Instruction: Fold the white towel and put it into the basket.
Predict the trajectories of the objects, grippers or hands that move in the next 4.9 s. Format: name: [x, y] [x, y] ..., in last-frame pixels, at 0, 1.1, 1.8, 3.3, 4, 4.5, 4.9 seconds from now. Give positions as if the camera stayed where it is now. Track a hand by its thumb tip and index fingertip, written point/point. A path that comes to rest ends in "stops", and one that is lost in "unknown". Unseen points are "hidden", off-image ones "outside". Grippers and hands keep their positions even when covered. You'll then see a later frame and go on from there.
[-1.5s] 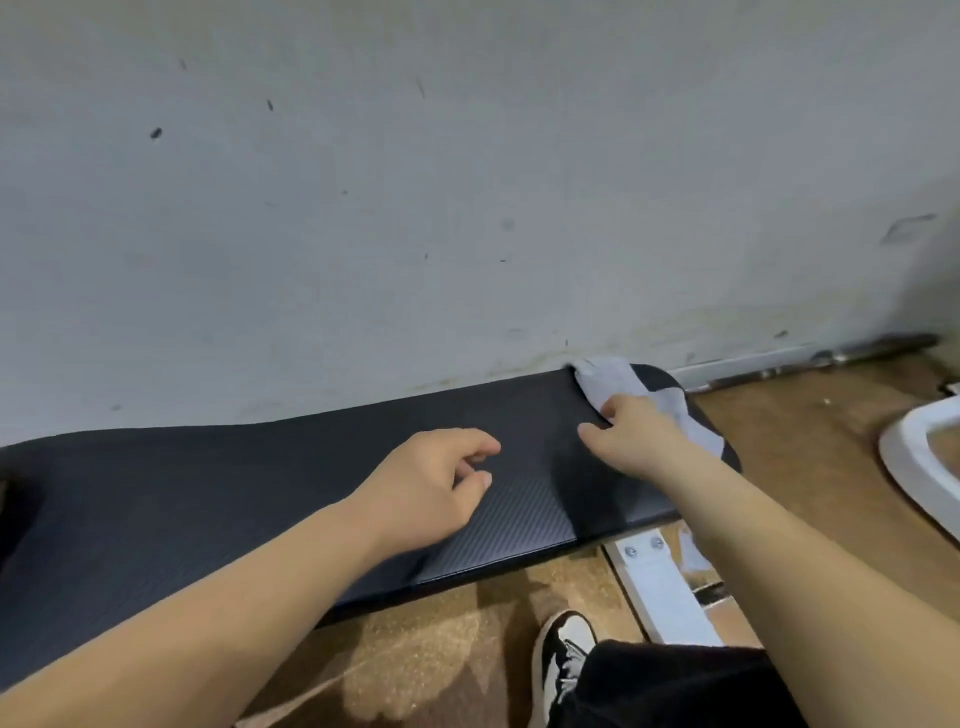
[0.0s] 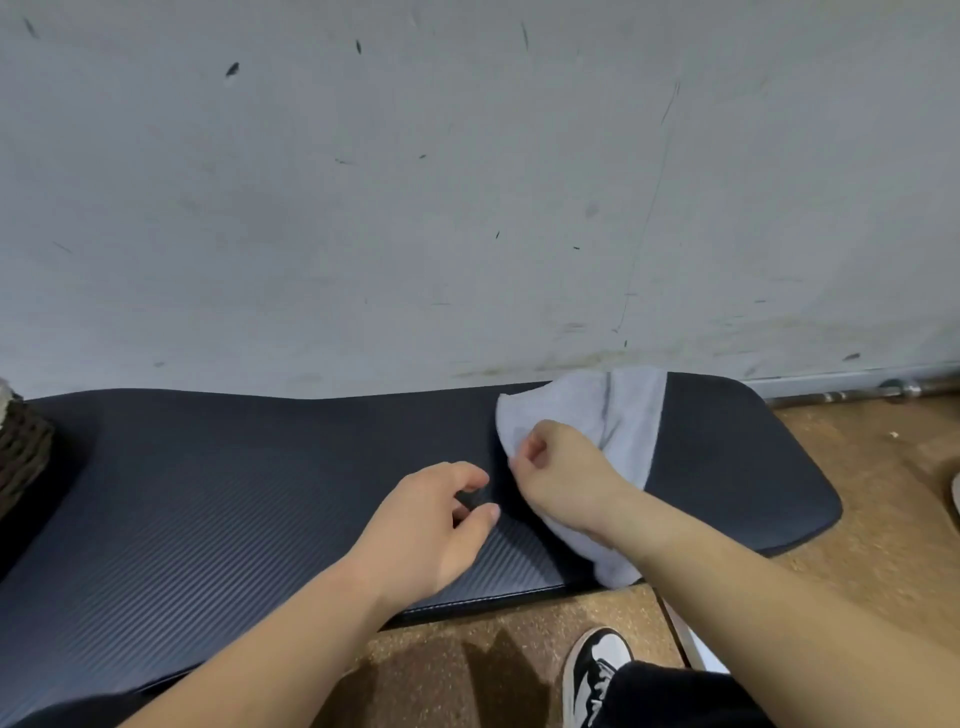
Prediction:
white towel: [597, 447] [392, 551] [423, 530] [355, 508] [353, 483] [377, 490] [426, 479]
left hand: [502, 506]/[495, 469] [277, 471]/[283, 447] [217, 427]/[233, 428] [309, 522]/[301, 448] [513, 492]/[506, 497] [520, 512]/[520, 519] [523, 432]/[550, 430]
right hand: [517, 456]/[523, 466] [443, 521]/[454, 534] [580, 477]/[595, 478] [433, 451]/[439, 410] [633, 423]/[637, 435] [635, 476]/[684, 501] [624, 465]/[668, 472]

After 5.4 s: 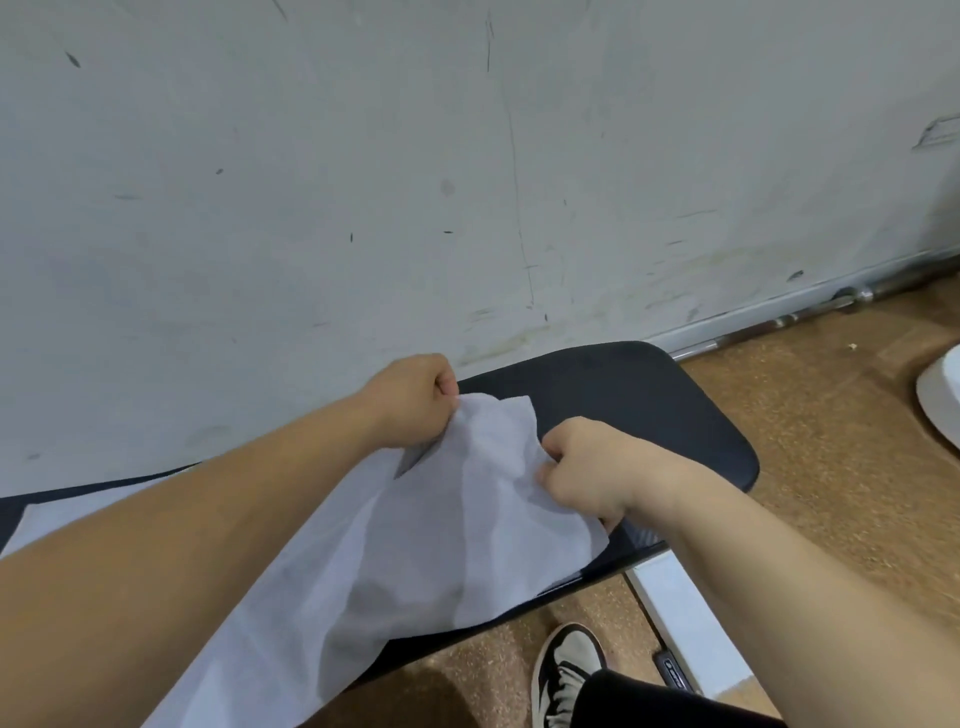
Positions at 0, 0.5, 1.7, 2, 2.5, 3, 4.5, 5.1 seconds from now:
white towel: [353, 563] [343, 536] [351, 554] [205, 605] [224, 569] [219, 577] [234, 604] [247, 609]
left hand: [444, 394]/[449, 399] [491, 455]/[478, 401] [381, 352]/[382, 362] [189, 414]/[195, 422] [159, 489]/[141, 503] [79, 510]/[80, 505] [208, 607]/[181, 529] outside/[201, 702]
right hand: [554, 469]/[562, 484] [603, 484]/[611, 508] [412, 462]/[421, 471] [188, 534]/[195, 542] [102, 618]/[129, 624] [43, 638]/[63, 631] [308, 585]/[341, 487] outside/[313, 590]

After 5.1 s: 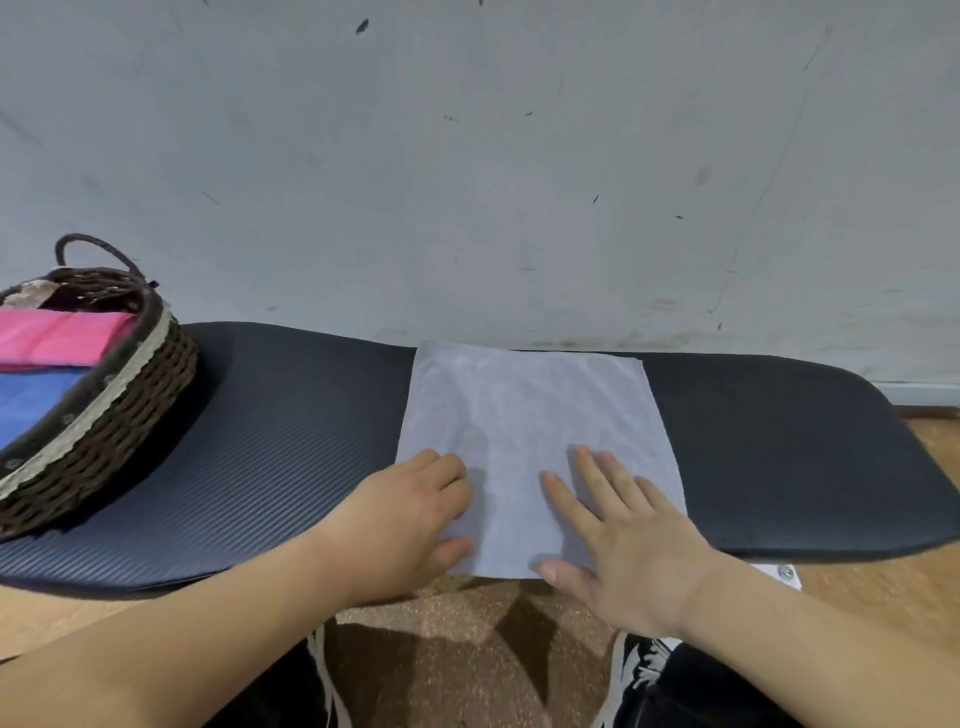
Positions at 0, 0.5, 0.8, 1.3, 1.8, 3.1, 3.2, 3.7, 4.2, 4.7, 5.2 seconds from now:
white towel: [533, 458] [530, 440] [534, 436] [540, 433] [556, 473] [527, 442] [526, 442] [514, 446] [570, 452] [575, 451] [566, 450]
left hand: [474, 542]/[453, 518] [463, 558]/[458, 510] [462, 505]/[442, 510] [400, 499]/[422, 505] [404, 461]/[420, 468] [425, 422]/[420, 412] [420, 421]/[401, 414] [470, 354]/[453, 373] [603, 421]/[595, 389] [563, 456]/[567, 403] [562, 477]/[560, 415]
right hand: [543, 562]/[549, 470] [540, 505]/[538, 439] [553, 544]/[570, 501] [664, 491]/[627, 482] [697, 491]/[678, 492] [548, 463]/[559, 400] [548, 464]/[559, 401] [529, 421]/[543, 388] [618, 403]/[619, 440] [602, 416]/[622, 428] [570, 459]/[572, 394]

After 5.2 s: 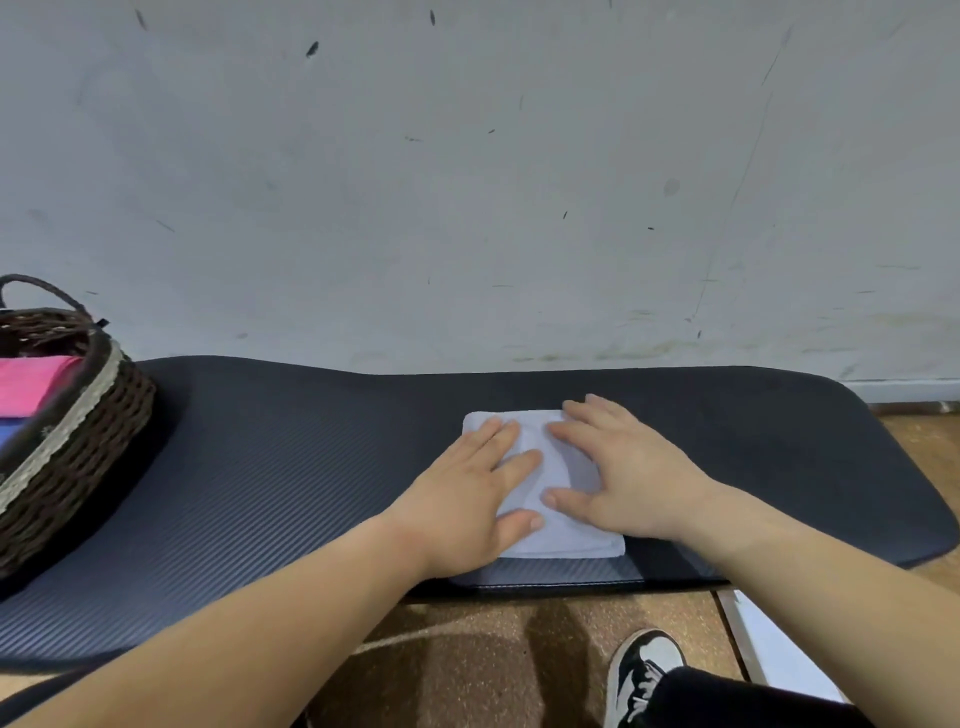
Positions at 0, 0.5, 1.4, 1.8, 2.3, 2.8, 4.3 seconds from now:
white towel: [540, 483] [541, 482] [531, 488] [539, 488] [518, 507] [375, 508] outside
left hand: [538, 511]/[535, 443] [505, 467]/[471, 459] [542, 480]/[532, 470] [562, 516]/[565, 459] [528, 541]/[499, 506] [336, 565]/[334, 501] outside
right hand: [545, 491]/[548, 419] [555, 522]/[569, 407] [547, 528]/[560, 419] [581, 435]/[561, 399] [551, 469]/[539, 416] [440, 525]/[428, 476] outside/[2, 400]

